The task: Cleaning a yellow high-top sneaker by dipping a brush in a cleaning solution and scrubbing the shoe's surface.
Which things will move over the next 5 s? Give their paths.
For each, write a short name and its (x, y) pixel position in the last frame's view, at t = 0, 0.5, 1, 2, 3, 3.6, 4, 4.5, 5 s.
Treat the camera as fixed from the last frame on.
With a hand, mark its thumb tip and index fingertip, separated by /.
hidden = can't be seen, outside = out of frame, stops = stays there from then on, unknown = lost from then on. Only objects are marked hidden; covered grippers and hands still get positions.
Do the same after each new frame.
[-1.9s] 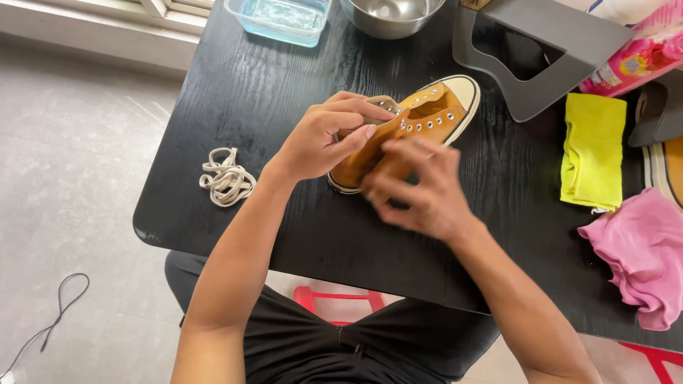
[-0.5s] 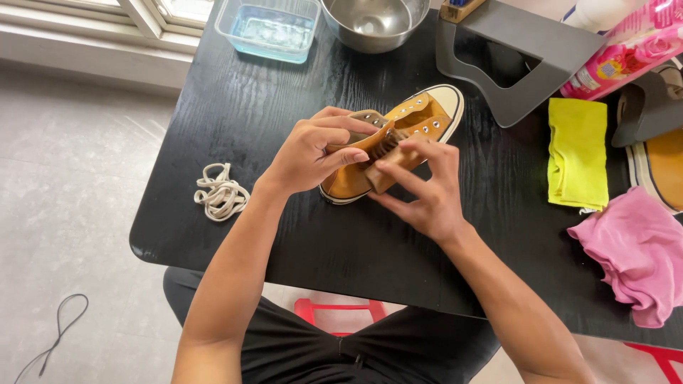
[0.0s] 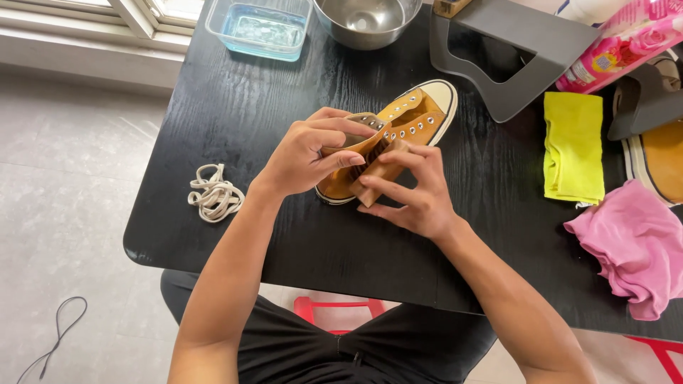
wooden brush with brown bristles: (379, 171) (406, 145) (400, 146) (444, 121) (423, 135) (409, 142) (420, 136) (451, 113) (418, 119)
left hand: (367, 158)/(328, 165) (364, 164)/(327, 164) (362, 158)/(324, 161) (361, 156)/(324, 164) (360, 155)/(325, 166) (365, 158)/(328, 169) (366, 137)/(356, 143) (373, 128)/(354, 146) (367, 133)/(365, 140)
right hand: (361, 200)/(366, 177) (375, 180)/(386, 160) (374, 180)/(382, 159) (418, 144)/(430, 114) (406, 157)/(416, 124) (398, 159)/(408, 122) (408, 156)/(417, 121) (425, 136)/(431, 104) (402, 151)/(420, 105)

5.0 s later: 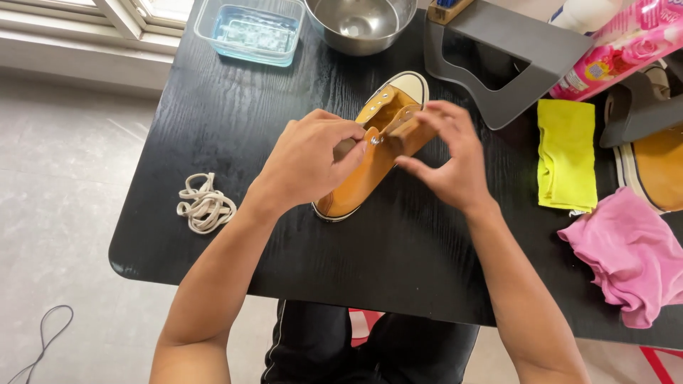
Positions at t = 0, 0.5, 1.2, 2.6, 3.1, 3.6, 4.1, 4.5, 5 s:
wooden brush with brown bristles: (413, 130) (416, 142) (410, 155) (394, 173) (398, 171) (407, 165) (419, 149) (417, 151) (422, 144)
left hand: (361, 146)/(359, 152) (368, 156)/(371, 159) (364, 156)/(355, 161) (364, 156)/(357, 161) (363, 156)/(354, 160) (364, 155)/(355, 159) (367, 154)/(361, 158) (367, 148)/(359, 154) (366, 142)/(363, 146)
right hand: (396, 162)/(414, 116) (402, 170)/(418, 125) (393, 180)/(416, 141) (374, 205)/(392, 159) (384, 210)/(396, 163) (386, 195)/(410, 156) (400, 176)/(426, 140) (401, 182)/(421, 142) (403, 177)/(427, 138)

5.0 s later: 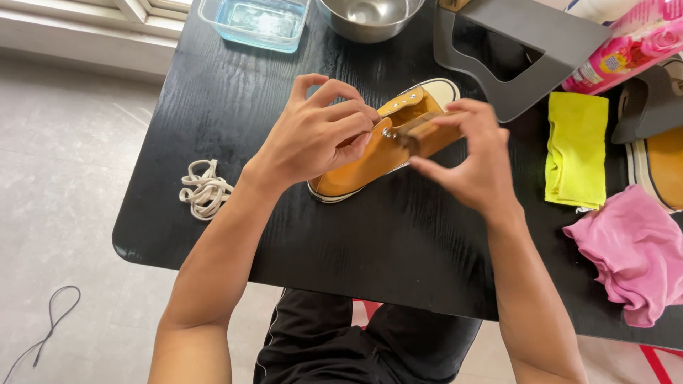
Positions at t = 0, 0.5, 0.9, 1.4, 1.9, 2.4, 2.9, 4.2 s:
wooden brush with brown bristles: (429, 134) (444, 131) (426, 142) (408, 147) (410, 139) (404, 136) (376, 147) (393, 143)
left hand: (371, 130)/(368, 134) (373, 134)/(370, 136) (375, 132)/(375, 132) (376, 130)/(358, 141) (378, 144)/(353, 151) (365, 144)/(339, 161) (361, 145)/(329, 155) (367, 127)/(343, 154)
right hand: (409, 168)/(434, 128) (416, 160)/(441, 123) (400, 174)/(423, 137) (389, 182)/(409, 140) (381, 167)/(413, 137) (374, 174)/(404, 145) (353, 183)/(382, 152) (367, 186)/(384, 152)

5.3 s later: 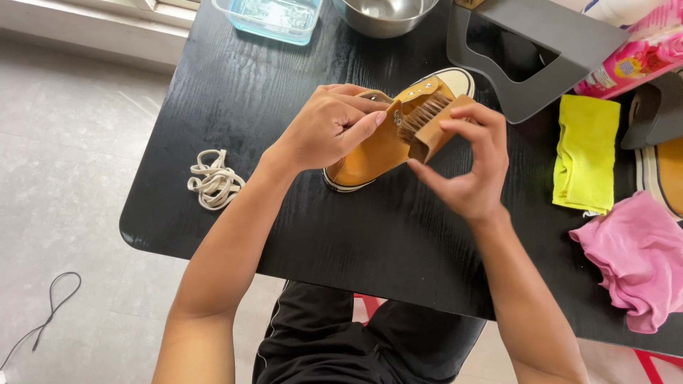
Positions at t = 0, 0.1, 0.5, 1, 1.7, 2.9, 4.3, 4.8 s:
wooden brush with brown bristles: (435, 126) (417, 138) (424, 131) (409, 138) (401, 140) (388, 153) (414, 139) (402, 145)
right hand: (404, 163)/(437, 125) (385, 179)/(419, 143) (395, 163)/(416, 133) (385, 176)/(398, 146) (383, 168)/(397, 140) (374, 186)/(391, 154) (383, 173)/(409, 142) (376, 179)/(389, 150)

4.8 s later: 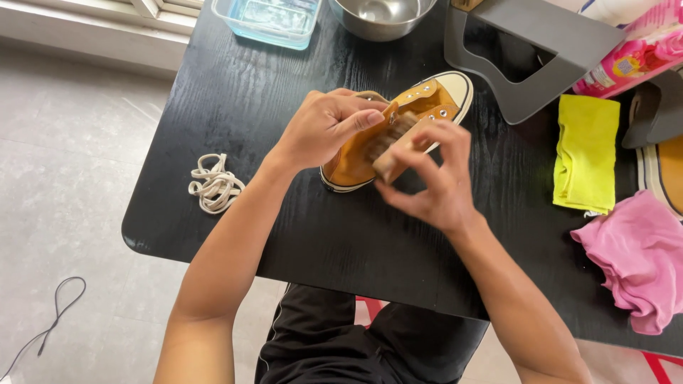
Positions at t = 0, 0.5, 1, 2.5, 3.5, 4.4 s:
wooden brush with brown bristles: (401, 147) (418, 138) (382, 155) (374, 159) (384, 175) (416, 139)
left hand: (387, 108)/(358, 142) (388, 112)/(359, 143) (389, 113)/(355, 142) (363, 111)/(370, 124) (377, 121)/(347, 145) (379, 122)/(357, 150)
right hand: (376, 181)/(388, 152) (394, 171)/(403, 142) (367, 187)/(371, 165) (360, 186)/(370, 149) (385, 177)/(380, 155) (406, 152)/(420, 126)

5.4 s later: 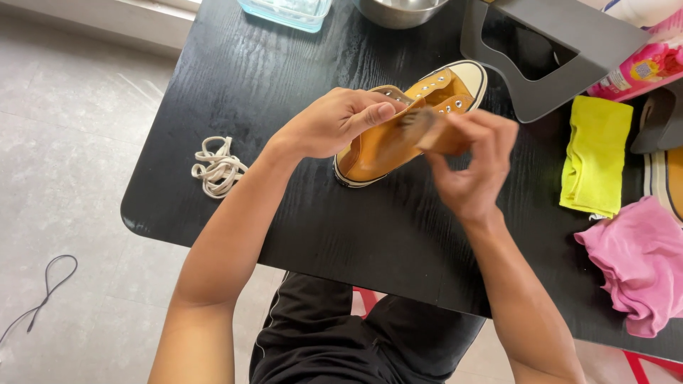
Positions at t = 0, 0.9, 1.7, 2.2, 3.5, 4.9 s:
wooden brush with brown bristles: (440, 132) (408, 141) (438, 128) (449, 133) (452, 124) (430, 133)
left hand: (395, 103)/(385, 145) (392, 100)/(381, 137) (389, 123)/(369, 149) (396, 122)/(371, 148) (379, 121)/(338, 122) (389, 125)/(353, 143)
right hand: (420, 146)/(446, 118) (392, 162)/(424, 136) (426, 152)/(456, 119) (430, 138)/(458, 119) (457, 143)/(457, 109) (423, 153)/(433, 120)

